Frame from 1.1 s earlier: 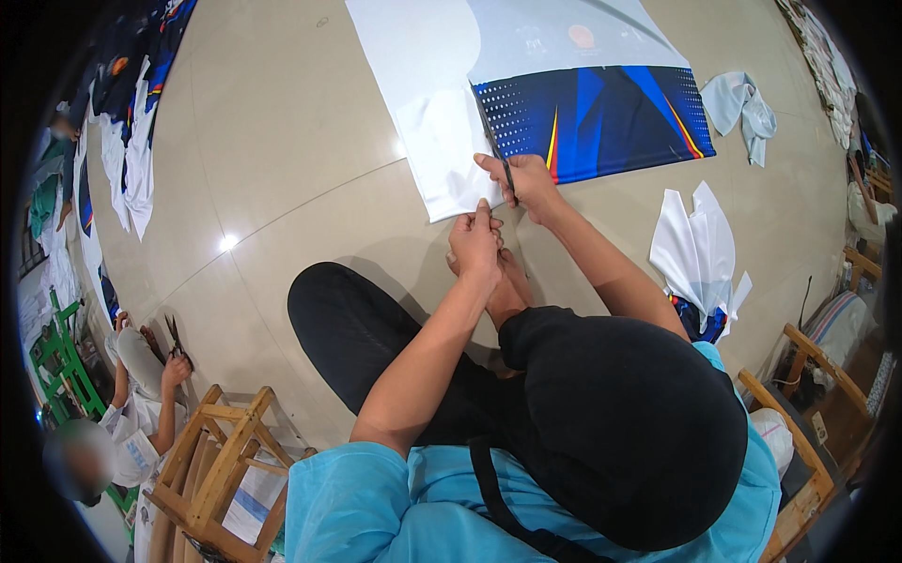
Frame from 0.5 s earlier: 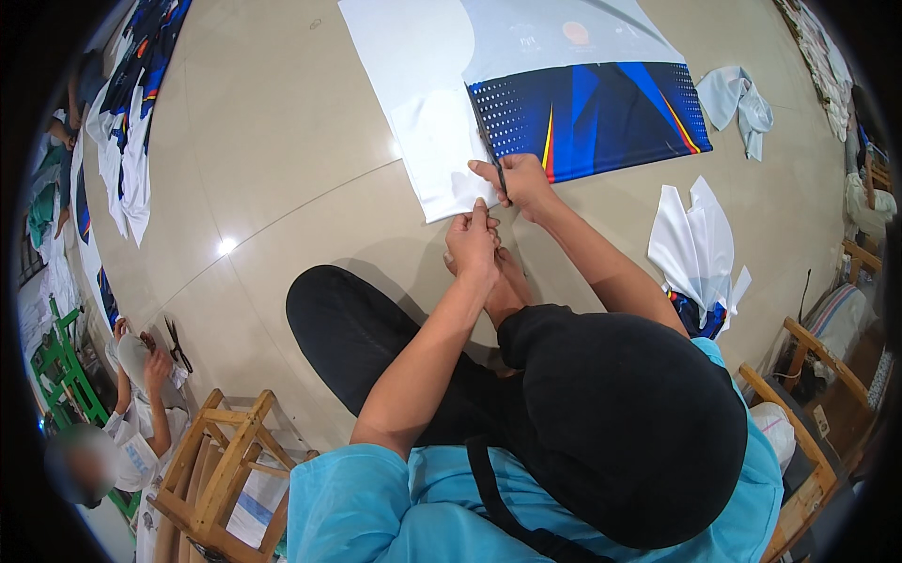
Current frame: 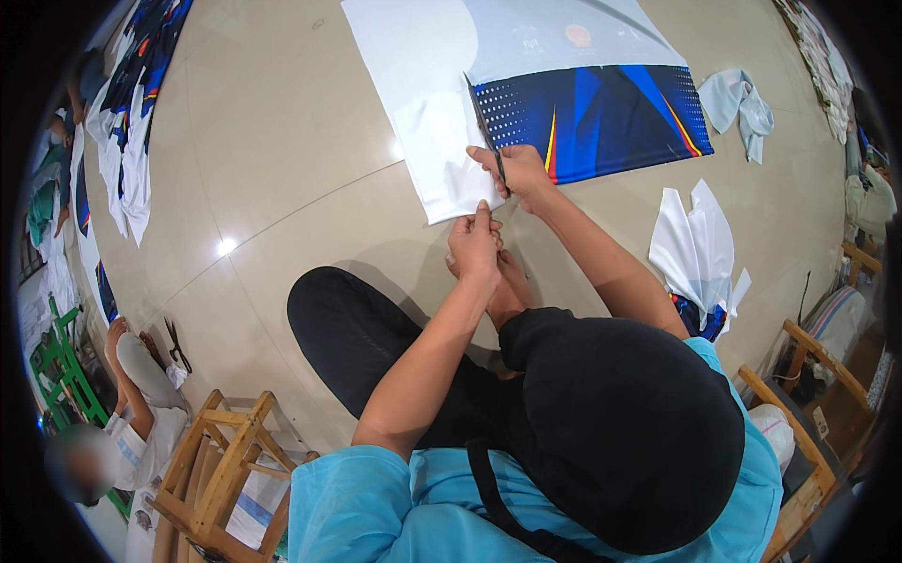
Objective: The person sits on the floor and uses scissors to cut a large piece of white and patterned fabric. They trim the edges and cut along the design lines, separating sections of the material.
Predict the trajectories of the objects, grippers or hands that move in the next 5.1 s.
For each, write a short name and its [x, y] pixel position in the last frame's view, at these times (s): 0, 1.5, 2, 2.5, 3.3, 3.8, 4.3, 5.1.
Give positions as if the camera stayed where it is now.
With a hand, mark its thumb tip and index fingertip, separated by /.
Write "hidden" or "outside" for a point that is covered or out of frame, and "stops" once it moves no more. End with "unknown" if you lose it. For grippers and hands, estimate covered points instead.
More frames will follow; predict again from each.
black-handled scissors: [495, 149] [667, 81] [670, 56] [611, 186] [514, 217] [511, 185] stops
large white and blue patterned fabric: [517, 70] [523, 68] [536, 68] [530, 72] [544, 80] stops
left hand: [483, 201]/[486, 216] [419, 142]/[395, 109] [490, 183]/[468, 135] [494, 193]/[475, 143] [482, 184]/[476, 173] [486, 187]/[480, 176] stops
right hand: [468, 152]/[487, 169] [648, 96]/[674, 106] [653, 76]/[678, 80] [612, 208]/[638, 183] [506, 235]/[508, 263] [497, 198]/[500, 225] stops

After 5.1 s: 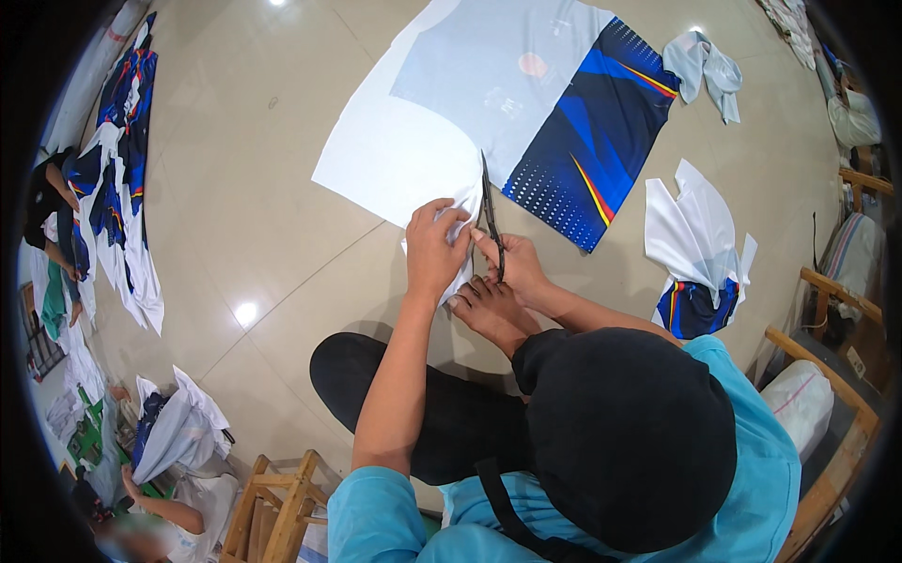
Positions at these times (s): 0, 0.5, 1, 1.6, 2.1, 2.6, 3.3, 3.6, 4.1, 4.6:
black-handled scissors: [490, 215] [495, 210] [500, 200] [504, 191] [508, 187] [505, 174] [506, 168] [508, 165] [501, 150] [500, 147]
right hand: [476, 233]/[488, 257] [482, 231]/[498, 253] [489, 219]/[503, 240] [493, 215]/[513, 231] [502, 215]/[528, 227] [503, 197]/[522, 213] [502, 193]/[525, 204] [507, 194]/[535, 201] [499, 176]/[526, 185] [501, 175]/[528, 181]

